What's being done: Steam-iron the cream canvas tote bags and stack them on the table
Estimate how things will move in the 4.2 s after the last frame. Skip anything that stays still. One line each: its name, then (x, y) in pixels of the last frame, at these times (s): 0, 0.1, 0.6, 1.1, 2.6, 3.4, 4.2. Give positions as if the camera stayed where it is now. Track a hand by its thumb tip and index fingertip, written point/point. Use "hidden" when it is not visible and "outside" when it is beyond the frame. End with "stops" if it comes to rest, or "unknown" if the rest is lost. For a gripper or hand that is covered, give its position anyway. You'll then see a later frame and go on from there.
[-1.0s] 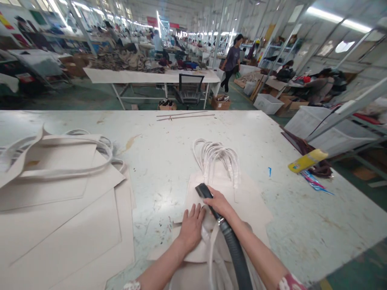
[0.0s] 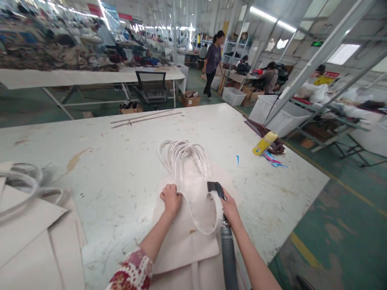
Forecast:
black steamer nozzle with hose: (219, 193) (223, 192) (229, 184) (222, 184) (219, 228) (181, 262) (181, 210)
cream canvas tote bag: (191, 213) (193, 213) (195, 206) (196, 206) (181, 282) outside hidden
cream canvas tote bag: hidden hidden hidden hidden (182, 215) (182, 215) (170, 234)
left hand: (177, 194)/(177, 191) (179, 194)/(178, 193) (180, 196)/(177, 192) (182, 200)/(183, 198) (173, 279)/(181, 261) (171, 285)/(179, 266) (169, 237)/(171, 225)
right hand: (217, 199)/(219, 187) (221, 194)/(224, 185) (227, 182)/(226, 177) (222, 187)/(223, 179) (217, 238)/(217, 213) (185, 278)/(181, 242) (175, 213)/(181, 196)

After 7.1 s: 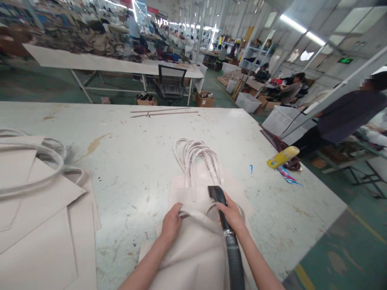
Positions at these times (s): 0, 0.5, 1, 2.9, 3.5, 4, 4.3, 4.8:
black steamer nozzle with hose: (220, 199) (238, 202) (253, 205) (215, 219) (195, 204) (221, 205) (231, 196) (232, 198)
cream canvas tote bag: (197, 230) (205, 227) (226, 233) (198, 287) (193, 248) hidden hidden hidden
cream canvas tote bag: hidden hidden hidden (191, 199) (191, 199) (191, 199) (207, 194) (217, 202)
left hand: (180, 216)/(184, 211) (188, 199)/(187, 188) (205, 222)/(210, 221) (194, 275)/(203, 254) (187, 223)/(189, 210) (189, 202)/(185, 194) (193, 194)/(188, 189) (196, 194)/(193, 186)
right hand: (216, 201)/(219, 190) (237, 206)/(237, 197) (253, 209)/(253, 199) (213, 227)/(213, 204) (192, 208)/(189, 195) (222, 215)/(225, 200) (230, 201)/(231, 191) (231, 203)/(232, 192)

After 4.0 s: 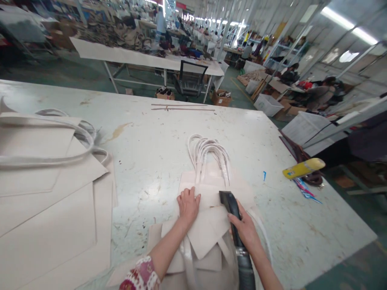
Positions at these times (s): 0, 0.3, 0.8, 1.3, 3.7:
black steamer nozzle with hose: (231, 205) (241, 199) (242, 201) (283, 218) hidden
cream canvas tote bag: (210, 197) (223, 192) (234, 201) hidden hidden
left hand: (198, 196)/(195, 188) (202, 190)/(198, 184) (206, 190)/(203, 183) unknown
right hand: (231, 215)/(235, 201) (240, 203)/(242, 193) (241, 206)/(243, 195) (280, 223)/(285, 212) unknown

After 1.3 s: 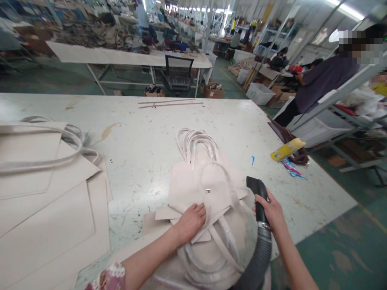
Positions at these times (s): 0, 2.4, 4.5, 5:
black steamer nozzle with hose: (259, 192) hidden (177, 190) (211, 189)
cream canvas tote bag: (203, 185) (203, 185) (203, 185) (199, 193)

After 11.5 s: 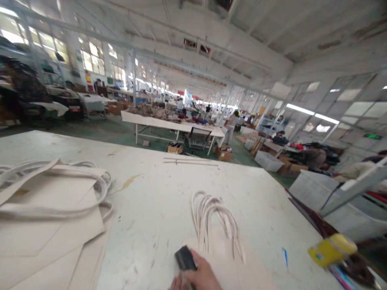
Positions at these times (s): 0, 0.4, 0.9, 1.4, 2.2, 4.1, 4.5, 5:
black steamer nozzle with hose: (187, 263) outside outside outside outside (264, 273) (285, 288) (225, 266)
cream canvas tote bag: (224, 270) (224, 270) outside outside outside hidden hidden hidden
left hand: (192, 274)/(196, 262) (197, 263)/(195, 246) (211, 257)/(213, 255) outside outside outside/(246, 288) outside outside
right hand: (188, 271)/(188, 248) outside/(233, 288) outside outside outside (262, 267)/(257, 251) outside/(287, 281) (230, 278)/(224, 255)

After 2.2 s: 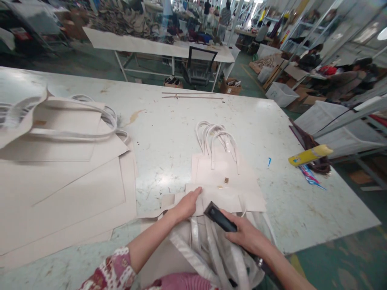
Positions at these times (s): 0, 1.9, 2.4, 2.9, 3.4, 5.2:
black steamer nozzle with hose: (220, 219) (246, 167) (257, 173) (218, 164) (203, 153) hidden
cream canvas tote bag: (221, 173) (221, 173) (221, 173) (221, 173) hidden (218, 192)
left hand: (191, 203)/(201, 188) (230, 179)/(231, 175) (233, 184)/(230, 177) (226, 187)/(223, 178) unknown
right hand: (230, 232)/(220, 208) (245, 164)/(243, 157) (260, 173)/(260, 170) (221, 169)/(218, 159) (205, 157)/(205, 148) unknown

